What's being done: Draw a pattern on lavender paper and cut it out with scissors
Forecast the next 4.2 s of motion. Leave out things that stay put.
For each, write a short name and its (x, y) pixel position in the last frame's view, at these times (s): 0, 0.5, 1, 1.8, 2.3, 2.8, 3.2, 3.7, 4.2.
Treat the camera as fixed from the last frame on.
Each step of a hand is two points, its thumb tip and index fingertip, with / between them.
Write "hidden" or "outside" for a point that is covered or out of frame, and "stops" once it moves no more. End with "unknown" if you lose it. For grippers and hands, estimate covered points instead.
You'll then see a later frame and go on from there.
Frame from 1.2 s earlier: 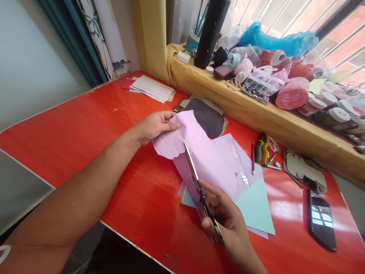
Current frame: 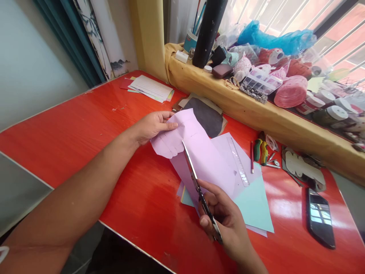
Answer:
lavender paper with drawn pattern: (192, 152) (191, 150) (197, 146) (199, 140) (204, 137) (207, 138) (203, 134) (203, 131) (203, 135)
metal scissors with black handles: (201, 196) (202, 194) (206, 190) (210, 190) (216, 188) (219, 183) (215, 183) stops
left hand: (182, 127)/(181, 122) (184, 124)/(182, 121) (186, 123)/(183, 119) (184, 122)/(184, 122) (190, 125)/(191, 126) (193, 131)/(194, 130) (189, 126)/(190, 128) (190, 124)/(192, 126) (190, 129)/(193, 130)
right hand: (198, 215)/(196, 183) (204, 216)/(196, 182) (209, 211)/(201, 177) (218, 217)/(202, 176) (226, 209)/(209, 171) (229, 205)/(211, 169) (223, 204)/(206, 170) (220, 202)/(206, 168) (228, 207)/(206, 169)

